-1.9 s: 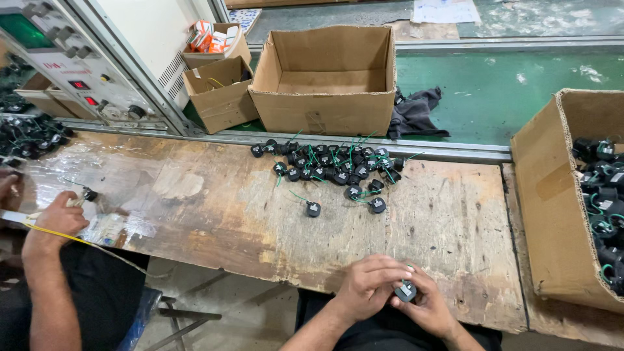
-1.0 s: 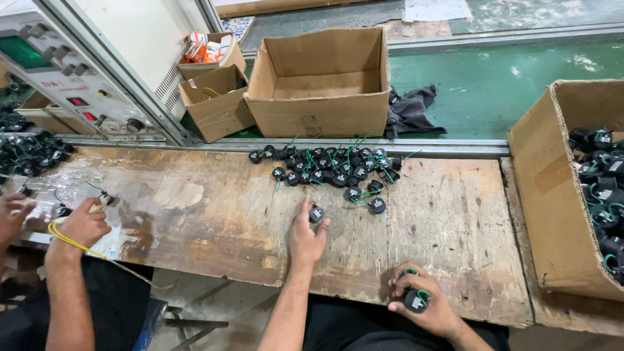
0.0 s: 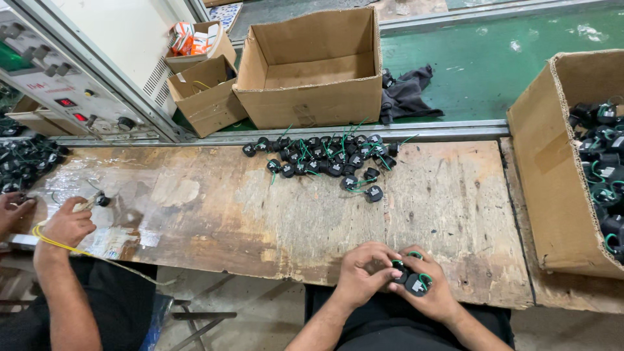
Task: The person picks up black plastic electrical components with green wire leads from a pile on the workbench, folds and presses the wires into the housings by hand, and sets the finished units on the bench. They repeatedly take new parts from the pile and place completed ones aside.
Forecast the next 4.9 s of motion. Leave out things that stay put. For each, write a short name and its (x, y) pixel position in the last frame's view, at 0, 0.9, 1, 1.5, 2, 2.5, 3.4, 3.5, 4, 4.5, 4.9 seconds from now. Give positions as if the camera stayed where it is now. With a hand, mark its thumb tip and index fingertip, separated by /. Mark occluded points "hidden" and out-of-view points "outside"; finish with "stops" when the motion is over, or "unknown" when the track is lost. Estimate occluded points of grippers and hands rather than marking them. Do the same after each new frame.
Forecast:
black component with green wire: (417, 285) (445, 260) (445, 257) (445, 264) (447, 270) (449, 268) (451, 269) (451, 267) (455, 259) stops
black component with green wire: (400, 274) (430, 248) (431, 246) (430, 251) (431, 256) (435, 255) (436, 256) (436, 254) (442, 246) stops
black component with green wire: (373, 194) (340, 198) (337, 199) (411, 265) (411, 268) (413, 267) (413, 265) (414, 265) (423, 256) stops
left hand: (397, 273)/(389, 268) (330, 190)/(329, 184) (329, 195)/(326, 187) (409, 242)/(409, 238) (413, 262)/(397, 256) (402, 255)/(404, 251) (368, 222)/(365, 214) (350, 210)/(344, 194) (350, 206)/(342, 179) (339, 189)/(330, 165) (359, 203)/(359, 174)
right hand: (389, 286)/(394, 260) (435, 261)/(421, 239) (434, 259)/(421, 237) (425, 265)/(418, 238) (419, 270)/(417, 249) (425, 268)/(421, 246) (425, 270)/(424, 249) (427, 269)/(425, 247) (439, 256)/(429, 233) (437, 261)/(428, 237) (436, 261)/(427, 237)

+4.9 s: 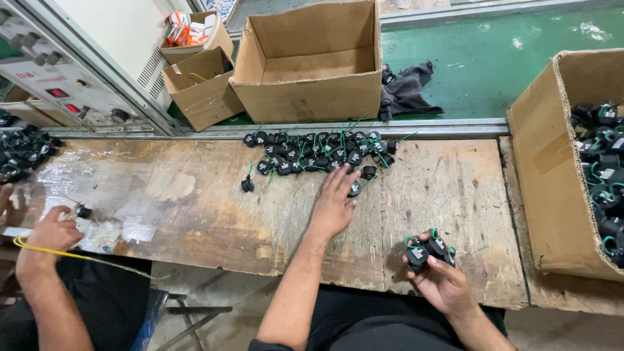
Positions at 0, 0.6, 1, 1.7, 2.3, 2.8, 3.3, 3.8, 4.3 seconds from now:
black component with green wire: (448, 259) (446, 260) (446, 263) (452, 260) outside hidden hidden hidden hidden
black component with green wire: (436, 247) (435, 244) (437, 247) (442, 246) (618, 245) hidden hidden hidden hidden
black component with green wire: (416, 255) (414, 257) (416, 242) (420, 244) (573, 219) hidden hidden hidden hidden
black component with green wire: hidden hidden (413, 260) (420, 261) (573, 239) hidden hidden hidden hidden
pile of black components with green wires: (320, 152) (320, 152) (320, 152) (320, 152) (320, 152) (320, 152) (322, 151) (334, 156) (365, 170)
left hand: (356, 199)/(357, 170) (404, 237)/(411, 231) (401, 255)/(403, 250) (377, 246)/(370, 242) (376, 242)/(372, 239) (382, 240)/(377, 236) (285, 154)/(262, 143) (303, 151)/(288, 131) (374, 193)/(357, 175)
right hand: (432, 259)/(423, 235) (426, 259)/(423, 230) (419, 263)/(426, 234) (430, 260)/(429, 230) (565, 250)/(594, 223) outside (388, 279)/(385, 271) stops

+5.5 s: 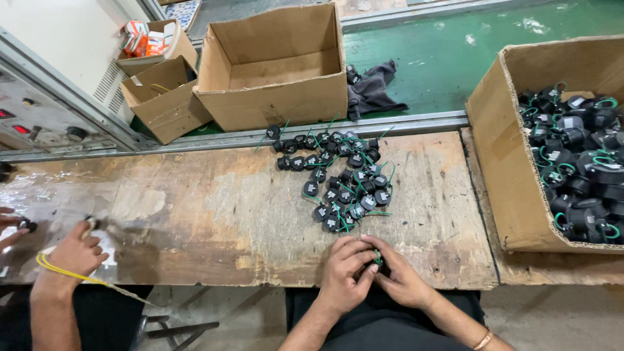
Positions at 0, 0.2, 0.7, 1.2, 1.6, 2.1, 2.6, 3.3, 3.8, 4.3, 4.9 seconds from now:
black component with green wire: (376, 261) (374, 277) (373, 278) (368, 279) (371, 278) (374, 278) (377, 264) hidden hidden hidden hidden
black component with green wire: (321, 213) (321, 213) (321, 213) (321, 213) (321, 213) (319, 218) (316, 234) (377, 266) (382, 268) (388, 263) hidden
black component with green wire: (331, 223) (331, 223) (331, 223) (331, 223) (331, 223) (331, 223) (331, 223) (331, 223) (331, 223) (339, 233) (376, 267)
left hand: (373, 266)/(372, 252) (363, 270)/(365, 252) (363, 284)/(365, 274) (365, 271)/(356, 265) (298, 216)/(284, 207) (324, 224)/(311, 210) (314, 232)/(295, 214) (365, 268)/(366, 261) (333, 237)/(328, 224) (315, 232)/(311, 223) (368, 269)/(371, 260)
right hand: (370, 275)/(365, 236) (362, 285)/(360, 258) (357, 286)/(363, 272) (359, 289)/(365, 274) (365, 283)/(358, 267) (366, 283)/(354, 266) (367, 275)/(363, 245) (367, 277)/(366, 261) (371, 278)/(368, 257) (376, 266)/(369, 256) (369, 284)/(370, 261)

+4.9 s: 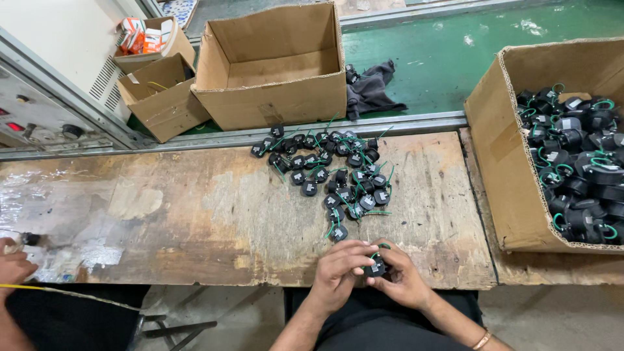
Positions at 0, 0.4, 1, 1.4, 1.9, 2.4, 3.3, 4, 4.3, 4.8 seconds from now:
black component with green wire: hidden hidden (398, 271) (394, 279) (387, 285) (456, 288) hidden hidden hidden hidden
black component with green wire: (374, 266) (375, 274) (384, 258) (397, 263) (416, 270) (438, 277) hidden hidden hidden hidden
black component with green wire: (337, 233) (337, 233) (312, 247) (374, 272) (365, 279) (427, 274) hidden hidden hidden hidden
black component with green wire: hidden hidden hidden hidden hidden (338, 217) (318, 227) (368, 266) (365, 273) (377, 263)
left hand: (367, 268)/(369, 259) (354, 259)/(345, 257) (314, 240)/(311, 231) (368, 263)/(367, 258) (355, 267)/(343, 264) (327, 238)/(320, 214) (315, 219)/(315, 213) (367, 259)/(369, 251) (368, 263)/(357, 255) (335, 223)/(337, 213)
right hand: (367, 284)/(369, 261) (366, 285)/(369, 268) (375, 276)/(369, 249) (368, 288)/(368, 259) (364, 293)/(365, 270) (424, 286)/(420, 263) (586, 187)/(594, 183) (368, 279)/(363, 263) (364, 285)/(366, 268) (372, 273)/(367, 251)

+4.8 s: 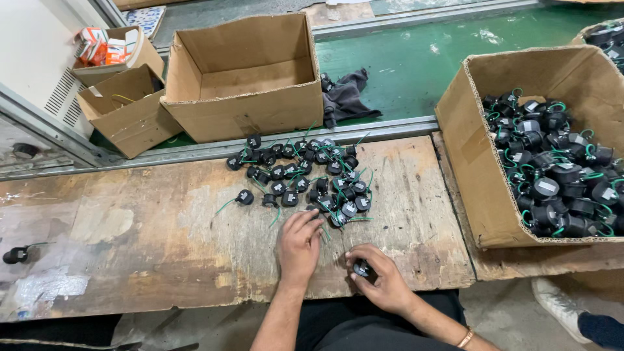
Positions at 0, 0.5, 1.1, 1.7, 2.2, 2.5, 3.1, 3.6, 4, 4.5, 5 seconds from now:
black component with green wire: (315, 209) (358, 267) (356, 273) (367, 270) (369, 265) (363, 267) (373, 266) (383, 266) (391, 266) (390, 266) (383, 274)
black component with green wire: hidden hidden hidden hidden hidden (308, 198) (360, 265) (355, 273) (373, 263) (374, 256) hidden
black component with green wire: hidden hidden hidden hidden hidden hidden (337, 217) (337, 217) (337, 217) (332, 235) (366, 267)
left hand: (318, 230)/(319, 220) (351, 251)/(352, 243) (357, 260)/(347, 259) (311, 217)/(311, 203) (308, 218)/(316, 198) (310, 214)/(307, 204) (356, 247)/(360, 242) (356, 263)/(344, 257) (331, 217)/(326, 198) (332, 237)/(335, 237) (360, 267)/(365, 257)
right hand: (357, 278)/(351, 257) (350, 278)/(346, 255) (358, 281)/(355, 260) (357, 271)/(351, 266) (357, 266)/(352, 263) (353, 269)/(348, 266) (352, 277)/(351, 251) (353, 282)/(352, 258) (372, 272)/(379, 260) (370, 273)/(361, 247) (358, 280)/(361, 258)

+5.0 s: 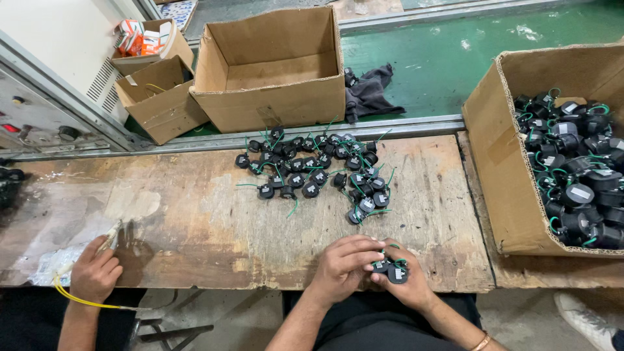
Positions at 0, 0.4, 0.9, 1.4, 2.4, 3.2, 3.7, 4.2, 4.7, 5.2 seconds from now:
black component with green wire: (397, 273) (395, 275) (392, 275) (391, 275) (417, 257) (416, 259) (415, 267) (427, 244) stops
black component with green wire: hidden hidden hidden hidden (402, 244) (400, 247) (399, 255) (419, 234) stops
black component with green wire: (379, 265) (379, 265) (374, 268) (372, 268) (387, 255) hidden hidden (401, 257) stops
black component with green wire: (310, 190) (310, 190) (310, 190) (310, 190) (348, 234) (387, 262) (382, 264) (405, 245) stops
black component with green wire: (355, 216) (355, 216) (355, 216) (355, 216) (355, 216) (355, 216) (355, 216) (355, 214) (331, 216) (325, 223)
left hand: (373, 264)/(380, 254) (385, 267)/(386, 250) (378, 263)/(372, 258) (368, 257)/(376, 244) (345, 233)/(345, 226) (385, 247)/(390, 235) (385, 257)/(373, 250) (364, 220)/(362, 199) (330, 226)/(334, 207) (324, 225)/(324, 218)
right hand: (371, 277)/(375, 256) (375, 277)/(375, 256) (371, 281)/(373, 260) (371, 279)/(372, 257) (400, 257)/(395, 234) (397, 262)/(392, 231) (387, 264)/(387, 241) (423, 245)/(408, 226) stops

